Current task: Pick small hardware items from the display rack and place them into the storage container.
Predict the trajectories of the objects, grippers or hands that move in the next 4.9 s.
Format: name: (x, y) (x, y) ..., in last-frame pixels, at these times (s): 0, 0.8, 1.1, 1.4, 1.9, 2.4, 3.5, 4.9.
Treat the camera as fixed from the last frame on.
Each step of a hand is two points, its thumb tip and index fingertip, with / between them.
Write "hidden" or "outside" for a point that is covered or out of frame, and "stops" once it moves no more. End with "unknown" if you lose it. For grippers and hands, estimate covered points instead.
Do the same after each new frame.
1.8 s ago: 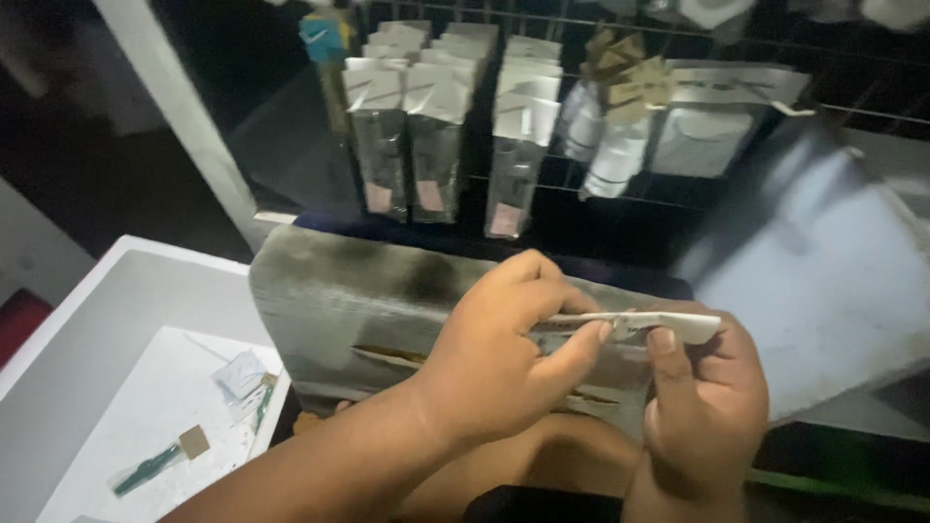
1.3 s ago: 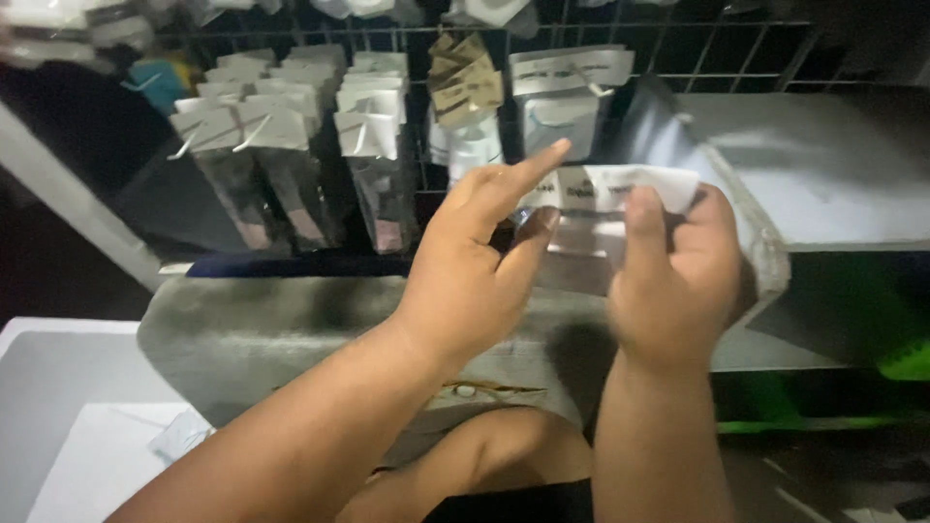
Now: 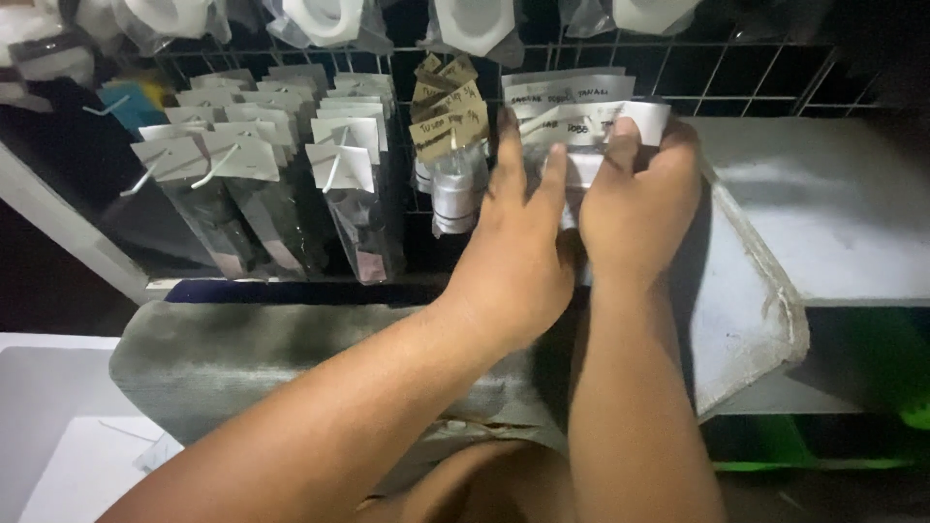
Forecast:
white styrofoam box: (73, 436) (73, 436) (73, 436) (73, 436) (73, 436) (73, 436) outside outside
left hand: (558, 247)/(555, 145) (526, 313)/(539, 229) (464, 402)/(480, 343) (372, 462)/(380, 410) outside/(193, 491) outside outside outside
right hand: (631, 124)/(635, 133) (595, 181)/(649, 170) (540, 293)/(579, 264) (476, 361)/(506, 333) (267, 470)/(275, 451) outside outside outside

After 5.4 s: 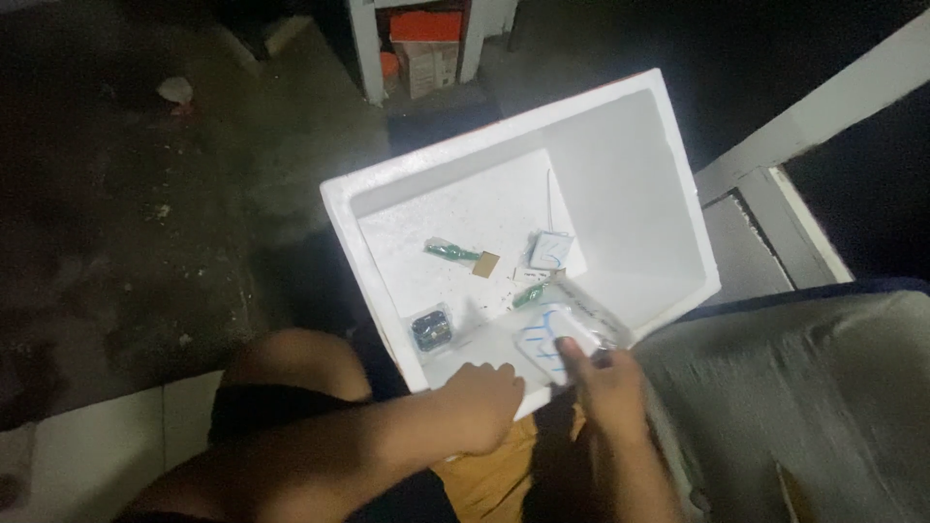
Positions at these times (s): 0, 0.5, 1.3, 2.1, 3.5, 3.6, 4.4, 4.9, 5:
bagged white single switch with header card: (564, 334) (480, 364) (657, 460) outside hidden hidden hidden hidden hidden
white styrofoam box: (509, 244) (473, 274) (845, 494) stops
left hand: (492, 425)/(509, 394) (416, 421)/(404, 415) (625, 433)/(594, 409) outside unknown
right hand: (565, 342)/(568, 358) (473, 360)/(497, 378) (661, 498)/(664, 454) outside unknown

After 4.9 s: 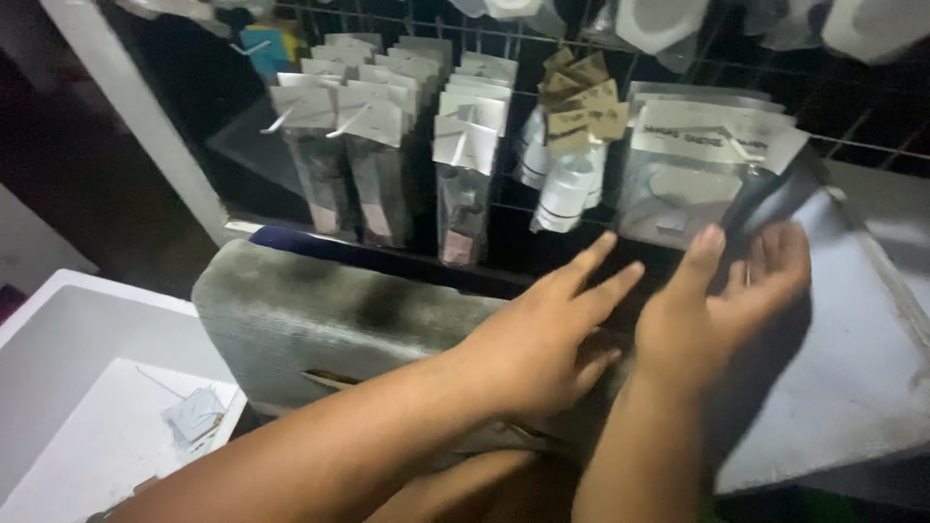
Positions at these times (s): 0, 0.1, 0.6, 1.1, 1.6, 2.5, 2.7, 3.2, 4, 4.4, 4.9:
bagged white double switch with header card: (193, 417) (193, 417) (193, 417) (193, 417) (193, 417) (193, 417) (191, 432) (159, 438) (128, 504) (143, 512) (157, 512)
white styrofoam box: (116, 400) (116, 400) (116, 400) (116, 400) (116, 400) (76, 480) (105, 479) (68, 484) (25, 490) stops
left hand: (612, 358)/(636, 270) (587, 364)/(611, 296) (383, 437)/(390, 395) outside outside outside outside outside (62, 519)/(75, 511) (84, 519)/(108, 509) (107, 516)/(147, 491)
right hand: (719, 236)/(785, 228) (697, 265)/(763, 260) (463, 368)/(511, 341) (187, 479)/(181, 449) (162, 508)/(169, 478) (197, 423)/(171, 405) (211, 414)/(183, 405) (182, 427)/(194, 431) (166, 485)/(187, 461) (184, 490)/(196, 462) (193, 444)/(197, 436)

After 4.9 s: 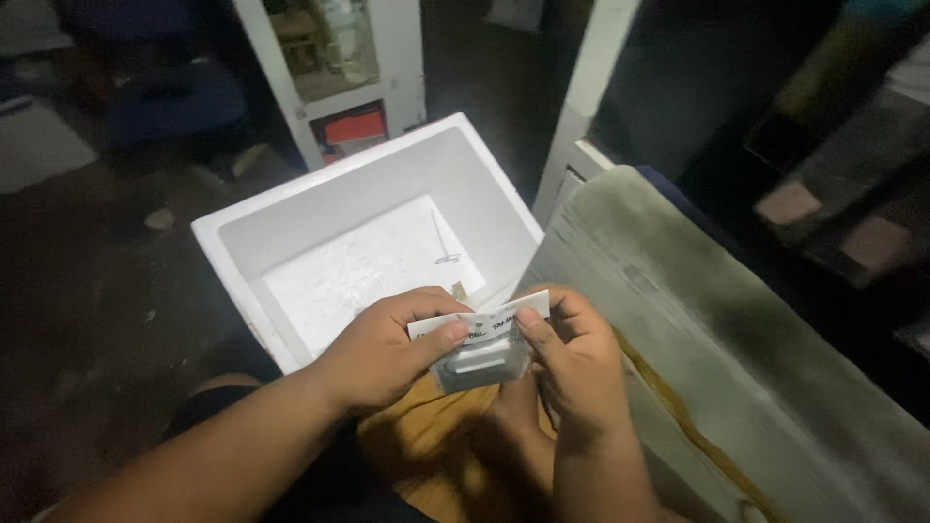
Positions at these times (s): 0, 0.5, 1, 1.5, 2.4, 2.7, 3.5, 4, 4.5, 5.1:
bagged white double switch with header card: (481, 344) (653, 359) outside outside outside outside hidden hidden hidden hidden
left hand: (459, 322)/(476, 322) (639, 333)/(648, 339) outside unknown
right hand: (520, 314)/(518, 307) (728, 338)/(718, 336) outside unknown

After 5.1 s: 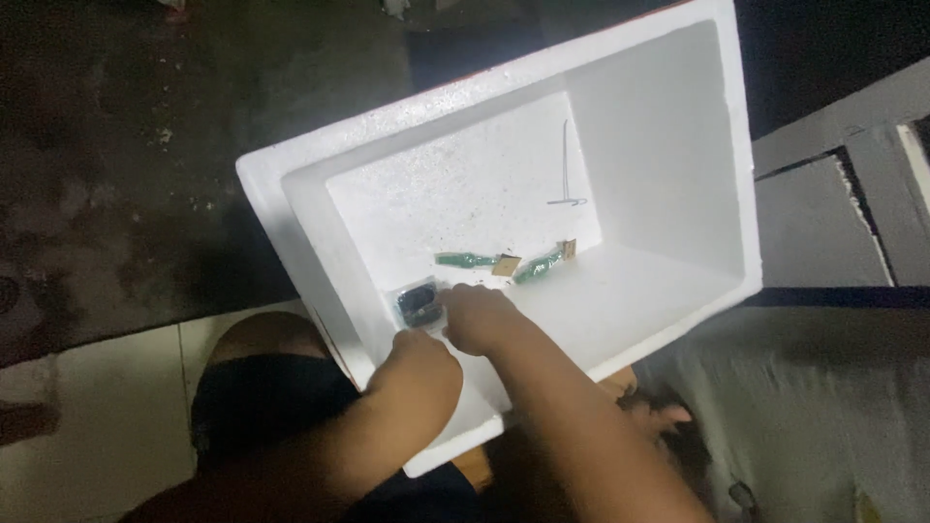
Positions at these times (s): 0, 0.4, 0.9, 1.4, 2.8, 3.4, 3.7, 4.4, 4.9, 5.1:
bagged white double switch with black back: (420, 304) (420, 304) (424, 330) (445, 322) (674, 503) outside outside hidden hidden hidden
white styrofoam box: (501, 225) (508, 233) (513, 238) (514, 243) (531, 147) stops
left hand: (419, 379)/(423, 394) (397, 424)/(430, 399) (425, 419)/(437, 406) (440, 375)/(456, 363) outside/(649, 474) outside unknown
right hand: (446, 327)/(442, 304) (427, 332)/(418, 278) (443, 322)/(443, 317) (466, 325)/(481, 329) outside/(841, 517) outside unknown

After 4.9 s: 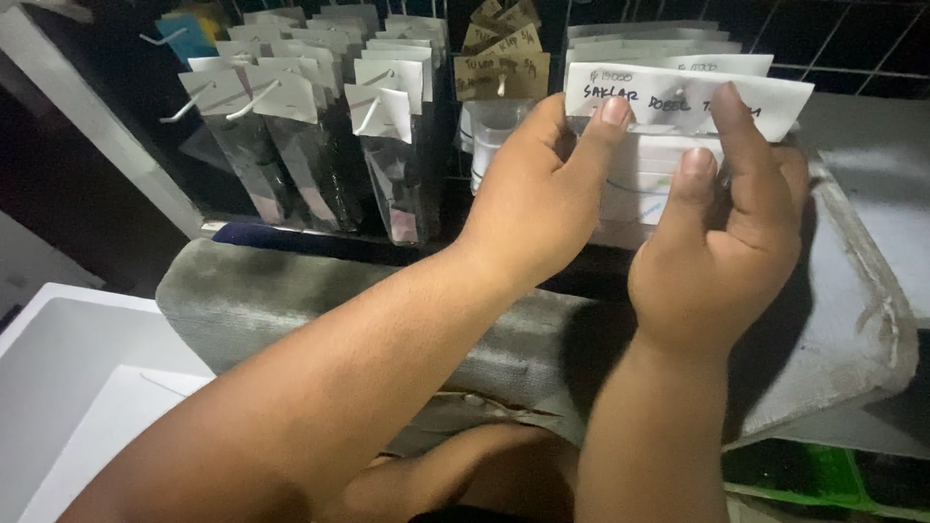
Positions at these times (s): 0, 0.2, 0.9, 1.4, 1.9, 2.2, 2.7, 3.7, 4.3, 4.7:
bagged white double switch with black back: (666, 153) (654, 157) (639, 161) (617, 176) (617, 176) (617, 176) (617, 176) (617, 176) hidden hidden
white peg hook loaded with narrow packets: (237, 113) (237, 113) (237, 113) (237, 113) (245, 100) (277, 96) (275, 102) (244, 101) (88, 236) (20, 330)
white peg hook loaded with narrow packets: (302, 116) (302, 116) (302, 116) (302, 116) (302, 116) (302, 116) (321, 98) (278, 83) (108, 220) (26, 305)
left hand: (618, 101)/(621, 129) (604, 104)/(608, 134) (545, 229)/(531, 158) (293, 185)/(299, 174) (201, 92)/(254, 150) (268, 95)/(290, 140) (278, 110)/(296, 154) (236, 124)/(253, 171) (80, 302)/(99, 356) (25, 403)/(53, 443)
right hand: (700, 152)/(729, 99) (689, 154)/(707, 93) (666, 148)/(710, 100) (547, 204)/(595, 173) (326, 183)/(335, 172) (333, 150)/(325, 154) (343, 118)/(341, 136) (307, 110)/(314, 125) (161, 304)/(169, 290) (86, 387)/(93, 378)

